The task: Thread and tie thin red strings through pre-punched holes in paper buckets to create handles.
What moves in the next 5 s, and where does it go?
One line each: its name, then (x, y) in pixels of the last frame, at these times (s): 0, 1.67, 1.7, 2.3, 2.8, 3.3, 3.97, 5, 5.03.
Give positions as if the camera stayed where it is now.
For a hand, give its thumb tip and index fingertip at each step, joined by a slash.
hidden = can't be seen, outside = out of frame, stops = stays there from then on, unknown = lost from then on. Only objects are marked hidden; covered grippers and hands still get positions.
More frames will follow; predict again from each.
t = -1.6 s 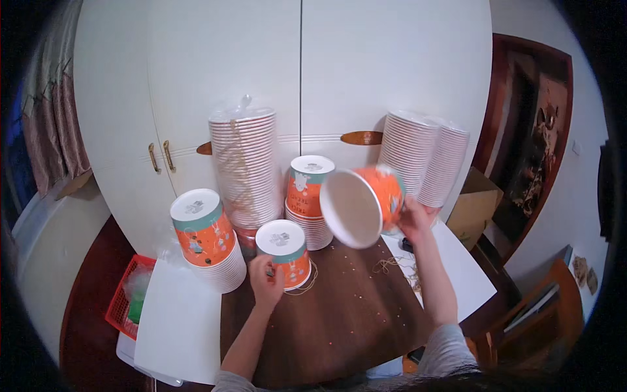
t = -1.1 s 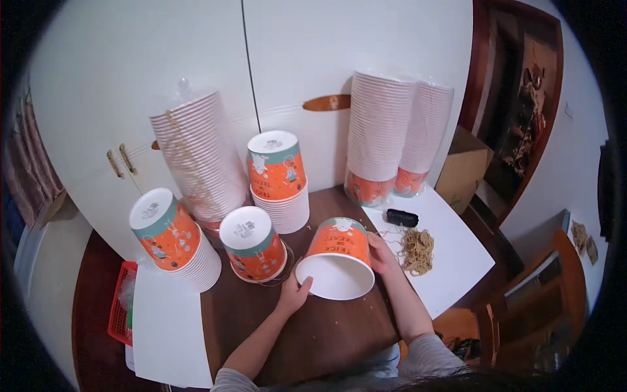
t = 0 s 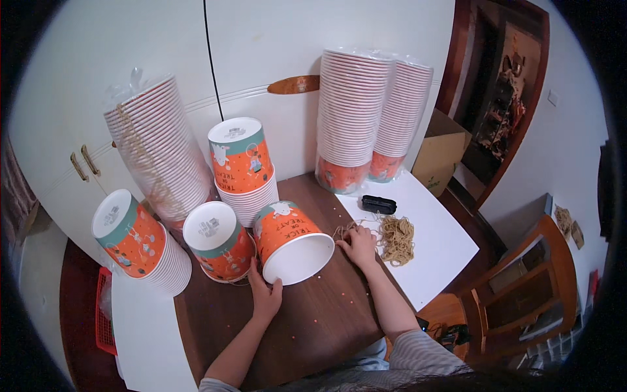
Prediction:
piece of tan twine: (343, 233) (335, 250) (336, 250) (326, 273) (341, 252) (342, 256) (338, 259) (352, 254) (353, 254)
left hand: (276, 280)/(252, 259) (297, 290)/(302, 292) (297, 290)/(302, 291) (295, 289)/(300, 289) (293, 288)/(298, 284) (298, 291)/(305, 292) (302, 296)/(300, 296) stops
right hand: (341, 241)/(348, 238) (364, 234)/(365, 232) (367, 231)/(367, 230) (337, 257)/(336, 255) (305, 281)/(303, 277) (306, 276)/(304, 273) (306, 289)/(302, 281) (310, 294)/(306, 291) (309, 294)/(306, 291)

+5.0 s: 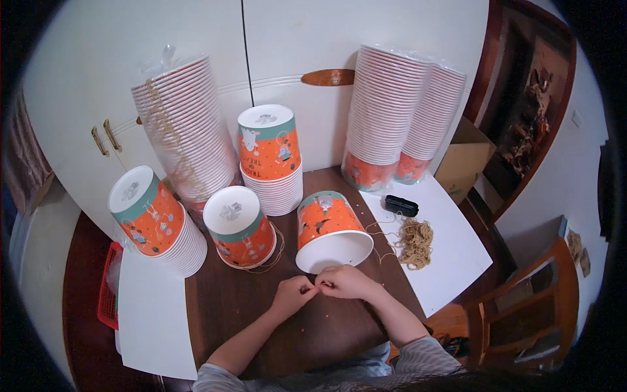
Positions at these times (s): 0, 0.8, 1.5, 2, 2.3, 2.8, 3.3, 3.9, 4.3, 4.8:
orange paper bucket: (332, 232) (332, 232) (312, 225) (321, 221) (322, 223) (319, 225) (290, 256) (279, 276) stops
piece of tan twine: (373, 252) (368, 250) (352, 269) (340, 276) (341, 276) (340, 277) (359, 255) (328, 269) (333, 270) (360, 275)
left hand: (318, 290)/(311, 289) (335, 278)/(332, 270) (333, 256)/(325, 262) (329, 257)/(324, 259) (330, 259)/(327, 253) (326, 254)/(327, 251) (322, 258)/(318, 258) (304, 272)/(300, 274) (311, 257)/(316, 260) (329, 264)/(330, 259)
right hand: (323, 288)/(320, 285) (320, 295)/(318, 291) (346, 249)/(347, 247) (338, 252)/(341, 249) (337, 253)/(341, 250) (338, 253)/(340, 250) (328, 256)/(327, 255) (332, 276)/(330, 270) (344, 267)/(340, 260) (345, 251)/(340, 250)

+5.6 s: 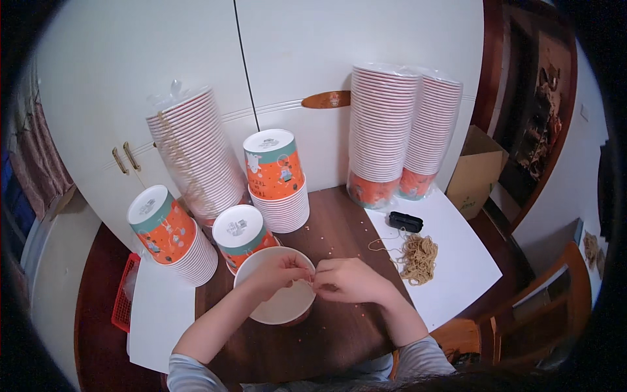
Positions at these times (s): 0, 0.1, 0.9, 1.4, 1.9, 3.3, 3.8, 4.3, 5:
piece of tan twine: (312, 281) (315, 282) (337, 290) (339, 291) (339, 292) (342, 289) (315, 267) (317, 273) (337, 285)
left hand: (308, 272)/(308, 273) (308, 273)/(307, 273) (306, 280)/(302, 276) (306, 280)/(307, 275) (308, 275)/(311, 273) (307, 272)/(309, 258) (308, 270)/(309, 258) (314, 277)/(317, 273) (309, 270)/(309, 267)
right hand: (321, 292)/(322, 286) (315, 297)/(316, 291) (318, 273)/(318, 269) (319, 274)/(318, 270) (320, 273)/(318, 269) (326, 277)/(324, 271) (319, 275)/(315, 266) (320, 266)/(319, 264) (320, 271)/(320, 268)

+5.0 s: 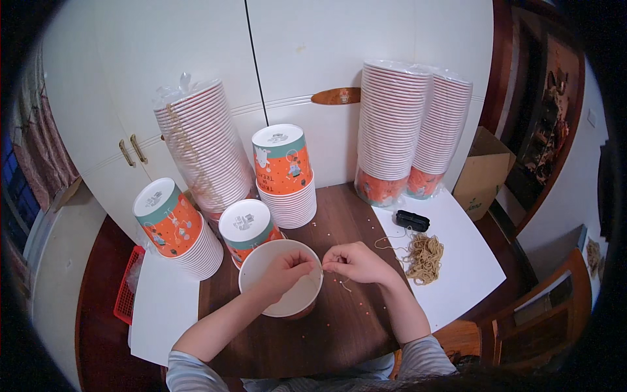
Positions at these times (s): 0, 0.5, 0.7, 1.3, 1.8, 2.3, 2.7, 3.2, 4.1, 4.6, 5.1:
orange paper bucket: (281, 280) (281, 280) (281, 280) (281, 280) (281, 280) (281, 280) (281, 280) (285, 276) (295, 283) stops
piece of tan twine: (342, 282) (342, 282) (342, 282) (340, 282) (353, 277) (342, 267) (344, 269) (337, 331) (324, 356) (322, 364) (320, 375)
left hand: (314, 266)/(315, 263) (306, 263)/(307, 261) (304, 261)/(305, 261) (306, 263)/(305, 263) (326, 273)/(321, 265) (325, 274)/(318, 271) (324, 286)/(316, 282) (285, 316)/(286, 311) (304, 343)/(306, 341) (300, 324)/(304, 321) (291, 321)/(294, 322)
right hand: (326, 267)/(326, 264) (326, 270)/(326, 267) (328, 269)/(328, 266) (329, 276)/(328, 272) (334, 262)/(333, 253) (330, 265)/(332, 260) (337, 271)/(340, 267) (349, 330)/(346, 322) (311, 366)/(304, 366) (319, 379)/(306, 375) (328, 383)/(321, 377)

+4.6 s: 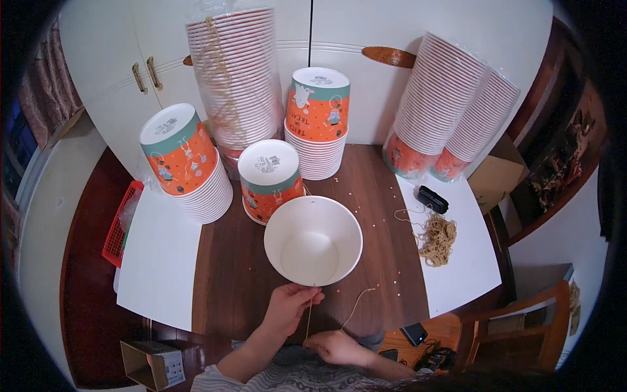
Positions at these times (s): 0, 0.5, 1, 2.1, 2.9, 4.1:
orange paper bucket: (313, 241) (313, 241) (314, 239) (348, 234) stops
piece of tan twine: (325, 333) (324, 346) (377, 319) (348, 220) (332, 242) (317, 261)
left hand: (312, 288)/(315, 285) (303, 283)/(305, 285) (266, 257)/(277, 247) (332, 251)/(335, 246) (312, 246)/(308, 240) (302, 254)/(301, 251)
right hand: (317, 348)/(304, 342) (329, 354)/(321, 347) (425, 340)/(424, 334) (366, 203)/(364, 198) (321, 248)/(316, 233) (326, 253)/(325, 247)

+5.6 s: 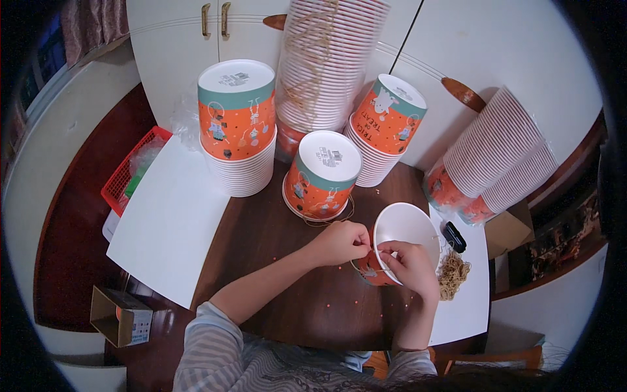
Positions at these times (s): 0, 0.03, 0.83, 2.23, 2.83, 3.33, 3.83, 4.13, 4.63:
orange paper bucket: (399, 246) (399, 246) (408, 245) (432, 252) stops
piece of tan twine: (359, 270) (359, 271) (368, 266) (385, 244) (375, 241) (368, 235) (372, 235) (371, 237) (378, 235)
left hand: (365, 249)/(364, 246) (365, 250)/(364, 247) (361, 257)/(367, 245) (379, 243)/(382, 242) (375, 235)/(380, 237) (369, 231)/(372, 230) stops
right hand: (382, 255)/(381, 248) (382, 255)/(380, 248) (392, 247)/(393, 245) (388, 256)/(388, 242) (376, 250)/(375, 247) (368, 258)/(369, 246) (368, 255)/(372, 242) (366, 257)/(367, 243) (365, 259)/(359, 256)

